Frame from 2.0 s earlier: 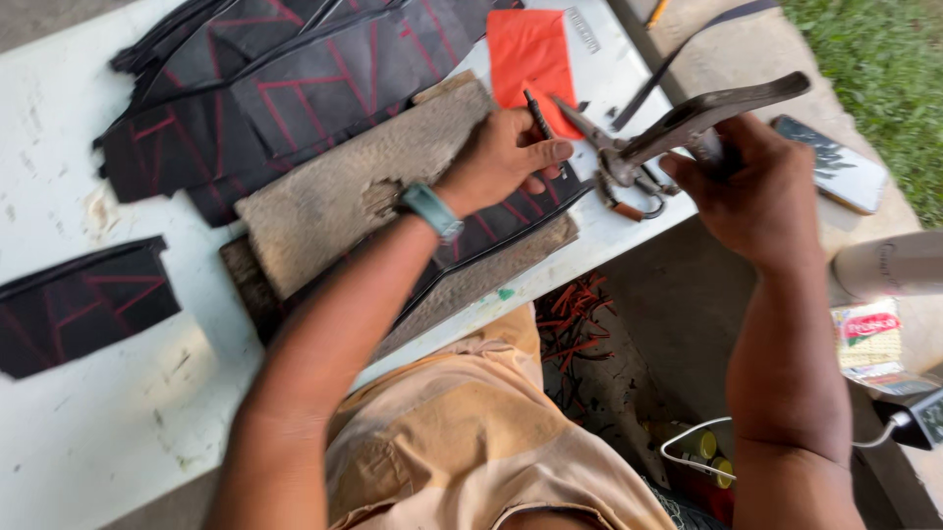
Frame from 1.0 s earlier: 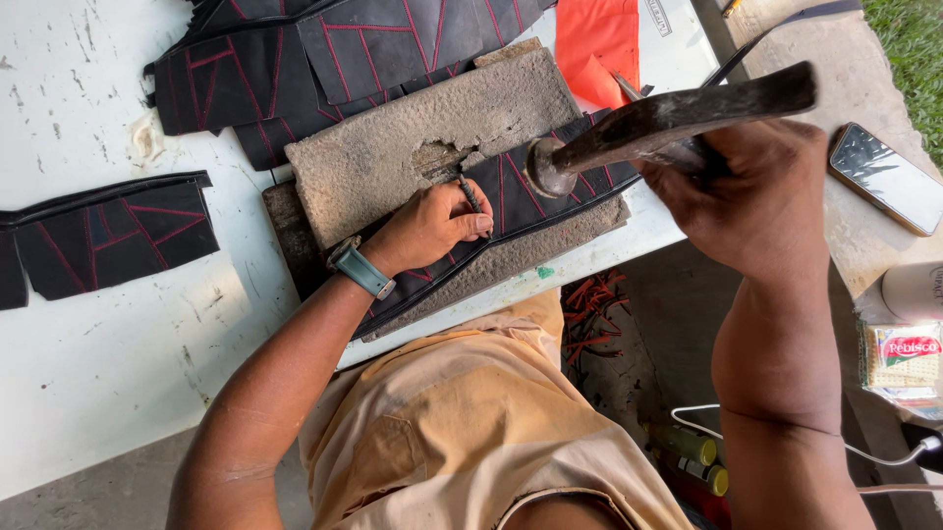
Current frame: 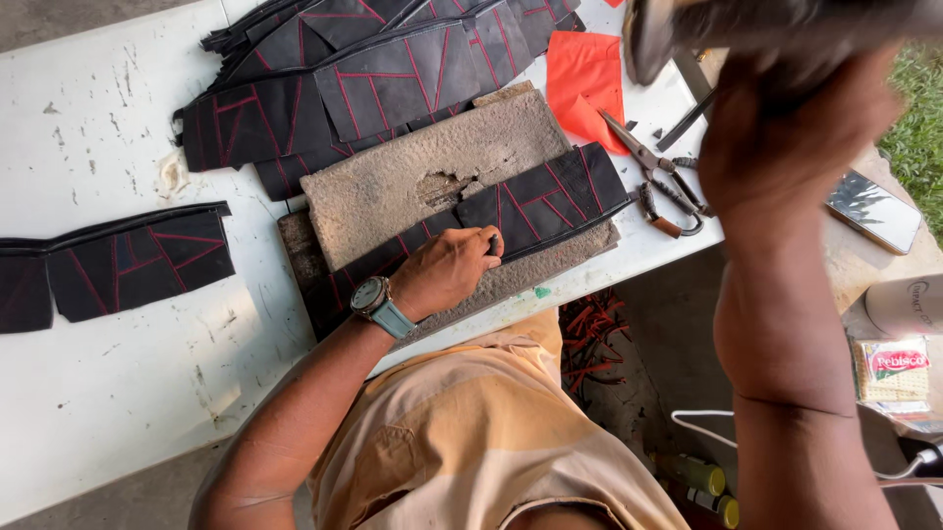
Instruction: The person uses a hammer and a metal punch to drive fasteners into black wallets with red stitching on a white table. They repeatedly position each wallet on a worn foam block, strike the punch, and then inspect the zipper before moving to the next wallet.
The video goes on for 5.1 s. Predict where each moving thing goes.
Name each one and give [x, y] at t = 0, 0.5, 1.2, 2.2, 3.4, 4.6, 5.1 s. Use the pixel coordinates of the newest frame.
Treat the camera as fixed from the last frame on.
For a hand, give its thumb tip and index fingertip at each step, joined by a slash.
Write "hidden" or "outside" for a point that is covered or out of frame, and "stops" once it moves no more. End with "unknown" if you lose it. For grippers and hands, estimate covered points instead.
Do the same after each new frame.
metal hammer: [781, 29] [599, 216] [649, 133] [591, 201] [642, 195] [603, 174] [612, 199]
thin metal punch: [494, 243] [482, 215] [458, 227] [490, 248] [527, 178] [397, 263] [401, 280]
black wallet panel with red stitching: [471, 224] [471, 224] [471, 224] [471, 224] [540, 196] [532, 216] [532, 216]
left hand: [499, 259]/[492, 249] [495, 237]/[485, 233] [478, 243]/[473, 244] [491, 261]/[483, 247] [550, 193]/[534, 198] [418, 284]/[412, 282] [422, 298]/[414, 292]
right hand: [698, 90]/[706, 93] [596, 208]/[584, 189] [648, 154]/[655, 137] [605, 197]/[598, 188] [645, 190]/[637, 182] [583, 189]/[603, 166] [603, 193]/[628, 167]

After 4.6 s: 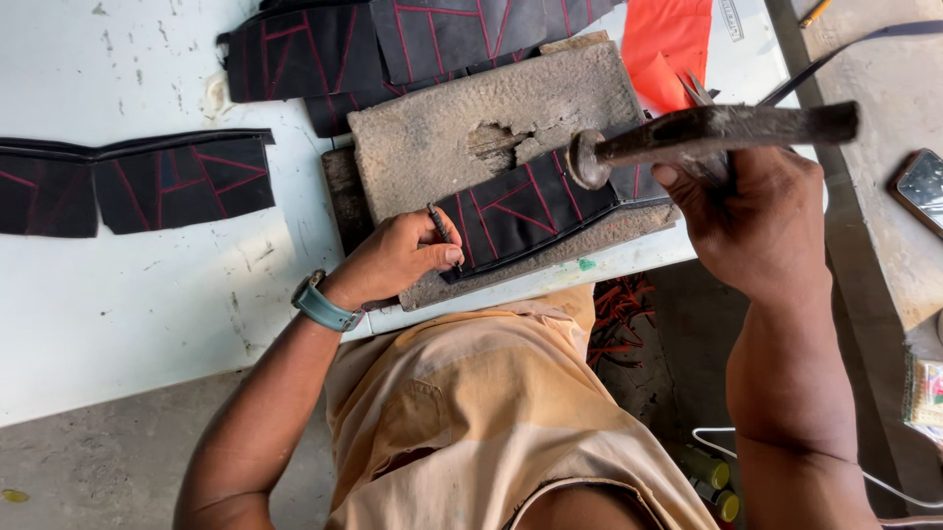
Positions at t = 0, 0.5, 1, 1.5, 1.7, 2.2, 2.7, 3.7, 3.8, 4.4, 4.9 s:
metal hammer: [707, 144] [757, 161] [701, 184] [623, 180] [674, 126] [551, 90] [569, 108] stops
thin metal punch: [441, 228] [445, 246] [458, 275] [440, 244] [424, 225] [468, 136] [481, 125] stops
black wallet panel with red stitching: [582, 191] [582, 191] [582, 191] [582, 191] [582, 191] [582, 191] [611, 177] [552, 169] [523, 130] [79, 199] [77, 179]
left hand: [459, 252]/[453, 250] [464, 267]/[455, 260] [466, 285]/[458, 275] [454, 262]/[443, 260] [444, 229]/[428, 245] [493, 127]/[457, 143] [490, 269]/[436, 194] [421, 286]/[415, 262] [401, 269]/[392, 249] [239, 202]/[212, 204] [299, 219]/[298, 205]
right hand: [659, 166]/[685, 142] [700, 167]/[736, 140] [647, 206]/[653, 179] [616, 207]/[621, 173] [659, 173]/[666, 137] [551, 109]/[539, 75] [678, 170]/[727, 123] [748, 114]/[782, 46] [728, 95]/[768, 16] [691, 56]/outside [644, 115]/[663, 72]

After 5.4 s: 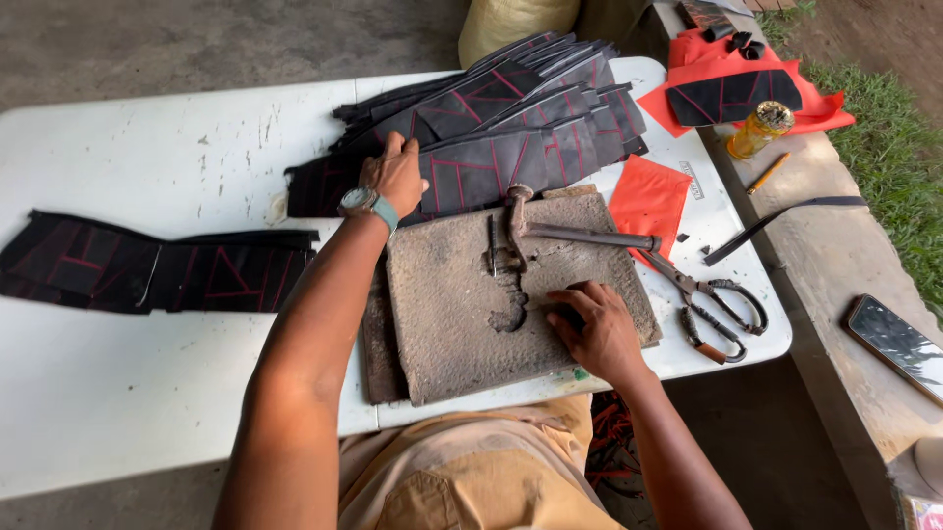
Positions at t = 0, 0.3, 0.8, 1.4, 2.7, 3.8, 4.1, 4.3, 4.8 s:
black wallet panel with red stitching and orange lining: [435, 177] [424, 178] [577, 258] [547, 260] [549, 234] [547, 228] stops
left hand: [423, 183]/[411, 142] [410, 171]/[391, 153] [478, 319]/[467, 327] [506, 313]/[500, 276] [518, 287]/[487, 221] [520, 294]/[491, 212] stops
right hand: [551, 316]/[550, 295] [548, 315]/[549, 295] [553, 278]/[513, 267] [583, 268]/[561, 244] [562, 256]/[567, 202] [560, 251]/[566, 199] [558, 250]/[567, 199] [557, 252]/[569, 197] [548, 258]/[569, 192]

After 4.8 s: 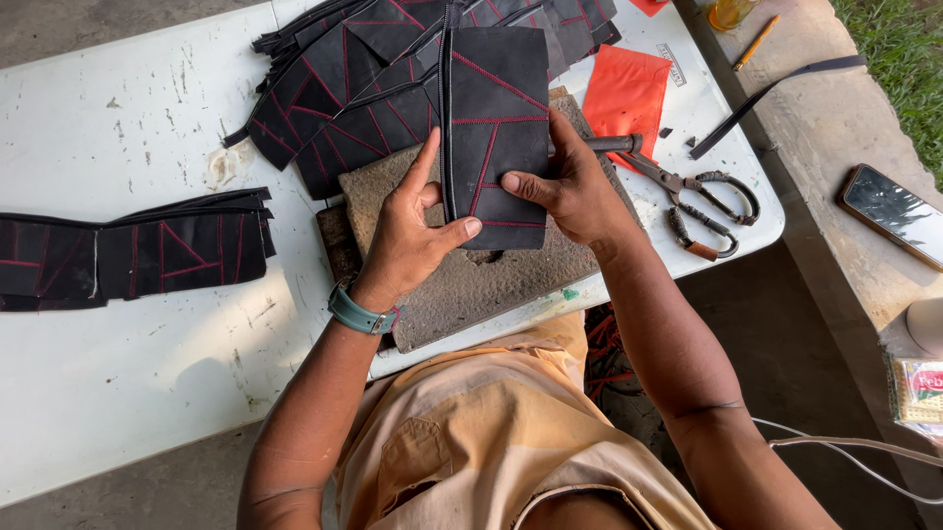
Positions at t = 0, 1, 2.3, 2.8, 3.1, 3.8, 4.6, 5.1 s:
black wallet panel with red stitching and orange lining: [497, 138] [498, 187] [510, 148] [511, 186] [511, 185] [433, 239] [372, 308] [407, 295]
left hand: [476, 220]/[433, 125] [463, 148]/[465, 139] [473, 209]/[473, 187] [469, 128]/[474, 126] [476, 126]/[474, 131] [445, 161]/[439, 162] [388, 248]/[389, 248] [429, 239]/[435, 226]
right hand: [504, 179]/[522, 100] [495, 231]/[516, 162] [501, 200]/[522, 133] [502, 231]/[520, 175] [499, 230]/[516, 174] [693, 168]/[693, 146] [582, 252]/[574, 239] [717, 233]/[729, 193]

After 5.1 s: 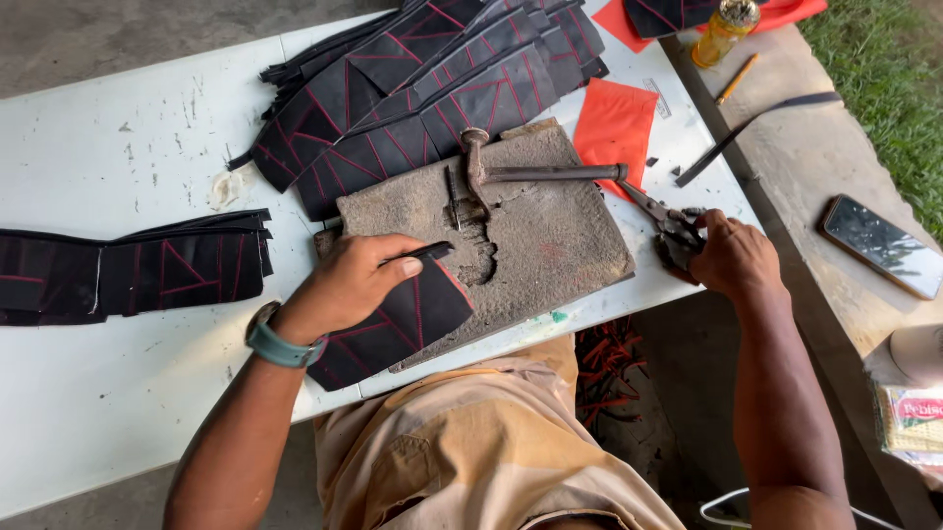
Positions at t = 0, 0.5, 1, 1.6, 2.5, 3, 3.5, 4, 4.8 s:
black wallet panel with red stitching and orange lining: [390, 317] [438, 296] [474, 303] [493, 282] [505, 280] [511, 280] [507, 279] [505, 278] [462, 292]
large metal scissors: [670, 224] [744, 242] [649, 197] [609, 274] [618, 274] [616, 275] [619, 271] [613, 272] [665, 191]
left hand: [414, 263]/[420, 251] [487, 243]/[494, 229] [537, 257]/[543, 239] [564, 223]/[574, 202] [581, 226]/[587, 207] [587, 230]/[594, 212] [577, 224]/[584, 206] [573, 224]/[581, 203] [503, 229]/[507, 218]
right hand: [692, 264]/[703, 226] [689, 273]/[711, 257] [574, 248]/[601, 233] [578, 308]/[581, 287] [586, 302]/[595, 294] [591, 306]/[602, 310] [596, 305]/[593, 274] [589, 303]/[589, 292] [674, 233]/[699, 199]

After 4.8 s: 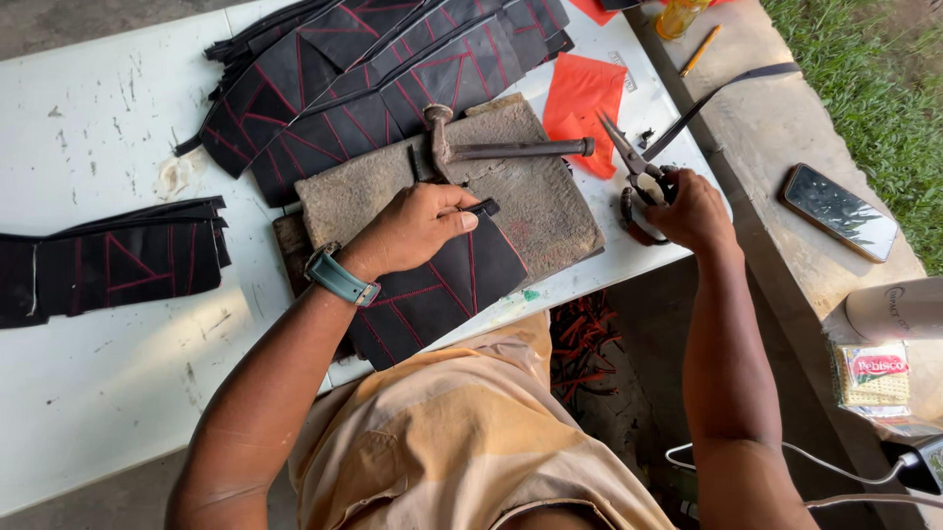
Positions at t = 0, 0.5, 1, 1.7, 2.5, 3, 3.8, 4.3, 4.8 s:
metal hammer: [494, 150] [494, 150] [494, 150] [494, 150] [494, 150] [487, 156] [632, 183] [643, 189] [623, 211]
thin metal punch: [414, 165] [414, 165] [414, 165] [414, 165] [414, 165] [381, 176] hidden hidden hidden
black wallet panel with red stitching and orange lining: [435, 287] [433, 294] [433, 291] [385, 337] [445, 268] [446, 264] [409, 284] [407, 284] [415, 279]
left hand: [473, 221]/[477, 209] [468, 225]/[470, 215] [405, 180]/[404, 173] [214, 427]/[309, 379] [403, 183]/[400, 178] [395, 172]/[388, 175] [276, 354]/[272, 331] [270, 359]/[264, 333] [282, 343]/[279, 318]
right hand: [647, 215]/[670, 180] [498, 272]/[511, 238] [512, 268]/[530, 259] [457, 281]/[429, 238] [530, 279]/[501, 247] [492, 170]/[493, 150] [632, 199]/[642, 181] [634, 212]/[646, 213] [629, 219]/[633, 217]

